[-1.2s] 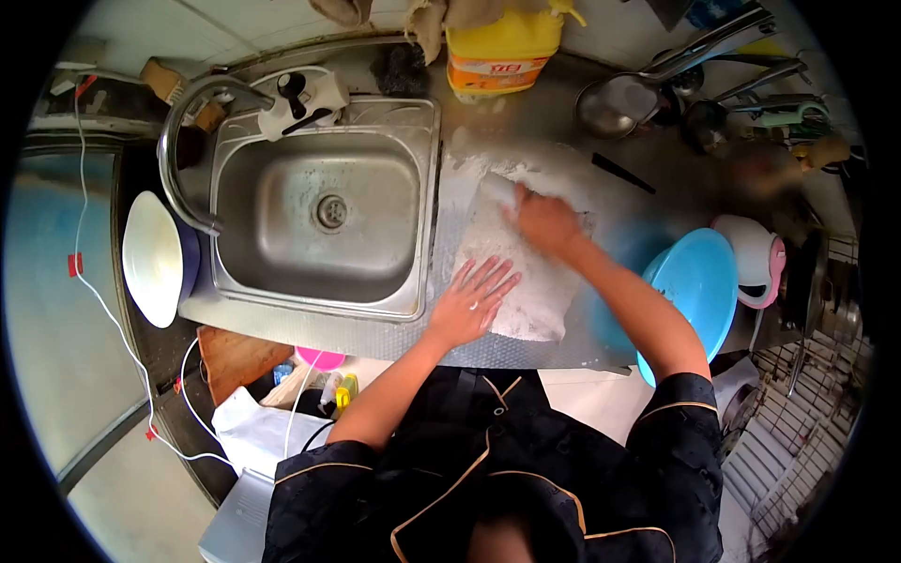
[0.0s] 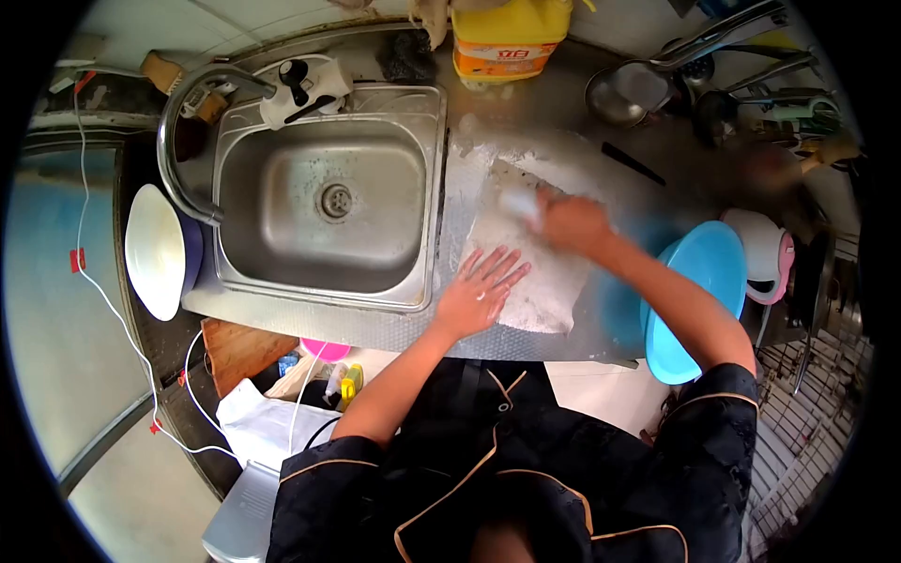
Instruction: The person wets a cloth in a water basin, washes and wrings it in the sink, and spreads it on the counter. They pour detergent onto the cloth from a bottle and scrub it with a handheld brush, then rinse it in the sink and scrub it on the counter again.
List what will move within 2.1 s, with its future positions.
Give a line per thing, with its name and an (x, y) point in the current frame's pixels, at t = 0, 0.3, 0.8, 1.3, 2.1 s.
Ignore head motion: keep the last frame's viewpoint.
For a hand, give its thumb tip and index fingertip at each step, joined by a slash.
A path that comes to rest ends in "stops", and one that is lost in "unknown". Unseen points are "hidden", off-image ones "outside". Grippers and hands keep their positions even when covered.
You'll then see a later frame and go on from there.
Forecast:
white handheld scrub brush: (525, 205) (518, 237) (563, 169) (530, 215) (525, 202)
left hand: (507, 294)/(528, 266) (506, 293)/(528, 266) (511, 295)/(529, 264) (520, 239)/(535, 168) (519, 247)/(532, 163)
right hand: (535, 222)/(551, 211) (525, 244)/(540, 229) (563, 190)/(580, 173) (528, 234)/(540, 198) (524, 221)/(533, 191)

